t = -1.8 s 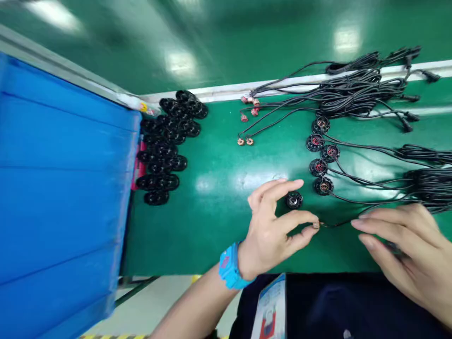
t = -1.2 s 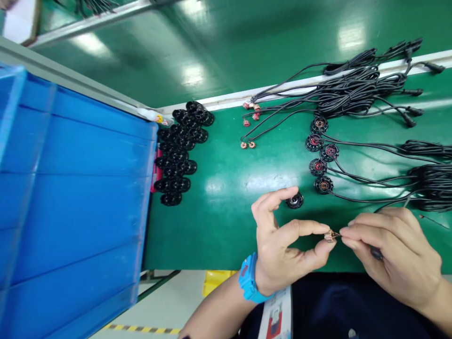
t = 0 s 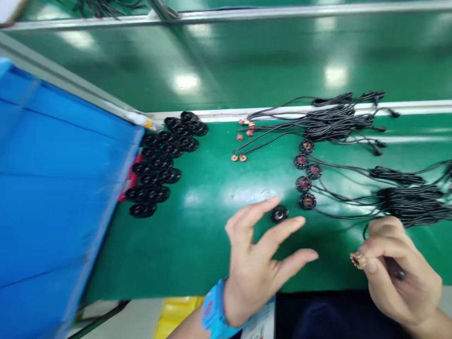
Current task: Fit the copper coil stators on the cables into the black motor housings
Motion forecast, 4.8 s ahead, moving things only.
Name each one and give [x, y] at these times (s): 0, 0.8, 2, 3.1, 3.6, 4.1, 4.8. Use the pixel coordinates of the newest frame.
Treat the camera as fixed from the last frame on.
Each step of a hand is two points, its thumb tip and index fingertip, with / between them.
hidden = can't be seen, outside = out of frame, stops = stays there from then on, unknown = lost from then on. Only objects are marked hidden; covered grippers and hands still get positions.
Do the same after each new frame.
copper coil stator on a cable: [358, 260] [361, 253] [310, 230] [309, 226] stops
round black motor housing: [280, 215] [298, 226] [306, 228] stops
dark-handled screwdriver: [394, 267] [408, 267] hidden hidden [352, 240] [342, 242] [354, 249]
left hand: [312, 250]/[299, 223] [294, 235]/[302, 221] [308, 238]/[311, 218] [308, 235]/[312, 238] [307, 236]/[302, 232] stops
right hand: [362, 254]/[359, 257] [365, 241]/[362, 245] [329, 240]/[314, 231] unknown

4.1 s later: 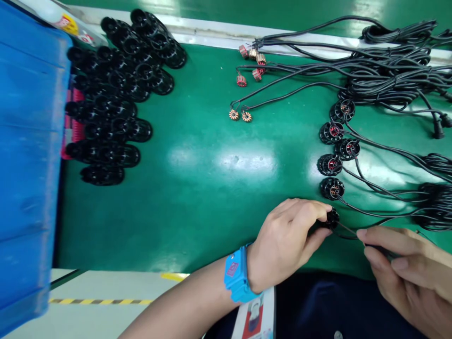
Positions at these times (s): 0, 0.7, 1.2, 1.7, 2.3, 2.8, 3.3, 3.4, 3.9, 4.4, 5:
round black motor housing: [330, 218] [330, 219] [328, 219] [336, 191] [373, 211] hidden hidden hidden hidden hidden hidden
dark-handled screwdriver: [385, 251] [388, 255] [370, 247] hidden hidden hidden hidden hidden hidden hidden hidden
bundle of black cables with housings: [434, 200] [434, 200] [434, 200] [434, 200] outside outside hidden hidden hidden hidden hidden
bundle of black cables with copper stators: [388, 75] [388, 75] [388, 75] [388, 75] [388, 75] [388, 75] [388, 75] [388, 75] [357, 96] [377, 152] [428, 193]
left hand: [328, 228]/[326, 227] [328, 229]/[328, 226] [326, 229]/[325, 221] [341, 237]/[370, 145] [375, 238]/[416, 183] [448, 203]/outside [313, 150]/[305, 87] [299, 120]/[293, 65] [259, 109]/[252, 98] [273, 146]/[286, 137] [319, 189]/[332, 177]
right hand: [370, 248]/[359, 244] [382, 258]/[375, 245] [376, 256]/[382, 273] [447, 211]/outside [449, 249]/outside outside unknown

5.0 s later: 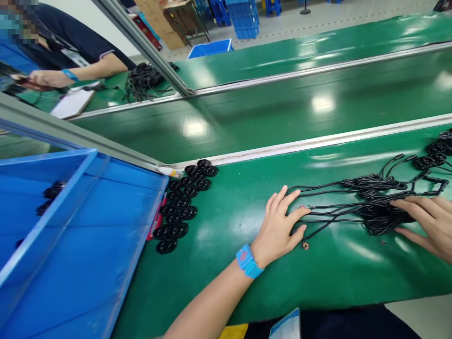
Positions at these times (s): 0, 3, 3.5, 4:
left hand: [300, 225]/[307, 215] [304, 240]/[290, 233] [299, 203]/[298, 206] [297, 214]/[297, 196]

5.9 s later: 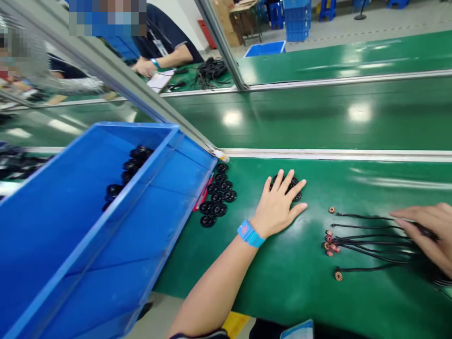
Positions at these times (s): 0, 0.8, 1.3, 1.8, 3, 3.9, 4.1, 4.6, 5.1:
dark-handled screwdriver: [426, 232] [400, 234] [392, 238] [390, 244] stops
cluster of black motor housings: [286, 188] [304, 199] stops
copper coil stator on a cable: [332, 210] [352, 226] [352, 231] [354, 233] [353, 236] [355, 238] stops
left hand: [303, 205]/[304, 181] [357, 230]/[351, 223] [358, 237]/[351, 228] [352, 235]/[355, 229] [356, 243]/[356, 232] [356, 240]/[357, 237] [359, 243]/[358, 237] [359, 248]/[357, 240] [358, 244]/[359, 240]
right hand: [397, 229]/[391, 222] [366, 232]/[365, 216] [360, 236]/[357, 219] [357, 236]/[359, 231] [360, 237]/[361, 236] [358, 241]/[361, 233] [360, 235]/[362, 235] [360, 236]/[360, 236] [361, 241]/[360, 235]

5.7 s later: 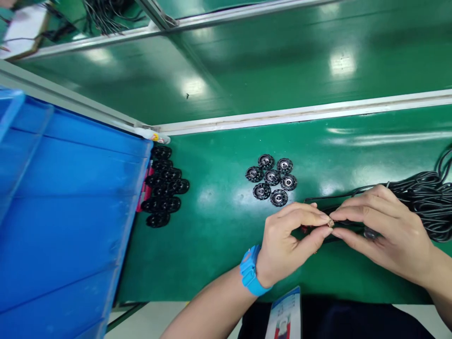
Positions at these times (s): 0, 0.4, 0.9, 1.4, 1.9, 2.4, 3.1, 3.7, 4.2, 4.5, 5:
dark-handled screwdriver: [371, 232] [371, 241] [364, 247] [365, 245] [372, 245] [373, 232] [377, 240] [368, 237] [380, 255] [371, 252] [415, 212]
copper coil stator on a cable: [331, 223] [330, 227] [325, 228] [326, 233] [330, 234] [332, 229] [330, 230] [330, 227] [328, 231] [329, 230] [378, 210]
left hand: [335, 233]/[333, 230] [332, 231]/[330, 233] [328, 227]/[322, 236] [331, 231]/[324, 235] [332, 235]/[332, 233] [336, 241]/[330, 232] [330, 234]/[324, 232] [334, 240]/[323, 228] [334, 240]/[321, 225] [334, 240]/[316, 222] [311, 221]/[305, 203]
right hand: [337, 228]/[334, 218] [338, 228]/[334, 224] [335, 232]/[330, 227] [332, 231]/[331, 229] [335, 229]/[338, 229] [335, 235]/[335, 226] [346, 230]/[342, 232] [332, 233]/[331, 215] [347, 225]/[334, 222] [347, 226]/[337, 229] [382, 207]/[379, 208]

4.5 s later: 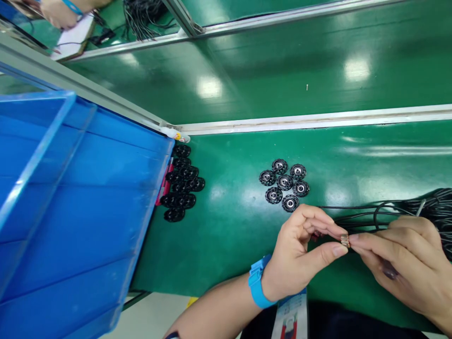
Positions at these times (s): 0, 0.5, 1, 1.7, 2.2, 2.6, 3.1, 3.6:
dark-handled screwdriver: [390, 269] [440, 232] [418, 249] [390, 269] [387, 261] [356, 227] [366, 244] [354, 236]
copper coil stator on a cable: [345, 241] [398, 226] outside [350, 237] [349, 228] [335, 206] [335, 222] [330, 214]
round black motor housing: [302, 188] [302, 188] [302, 188] [302, 188] [302, 188] [302, 188] [306, 200] [320, 211]
left hand: [350, 253]/[331, 232] [324, 230]/[320, 212] [307, 210]/[311, 204] [307, 206]/[303, 192] [305, 201]/[300, 184] [302, 203]/[312, 185] [313, 208]/[307, 190] [327, 219]/[322, 205]
right hand: [362, 238]/[353, 241] [402, 223]/[400, 224] [449, 189]/[433, 206] [365, 236]/[357, 238] [359, 234]/[358, 229] [341, 211]/[341, 206] [345, 228]/[340, 222] [345, 222]/[334, 211]

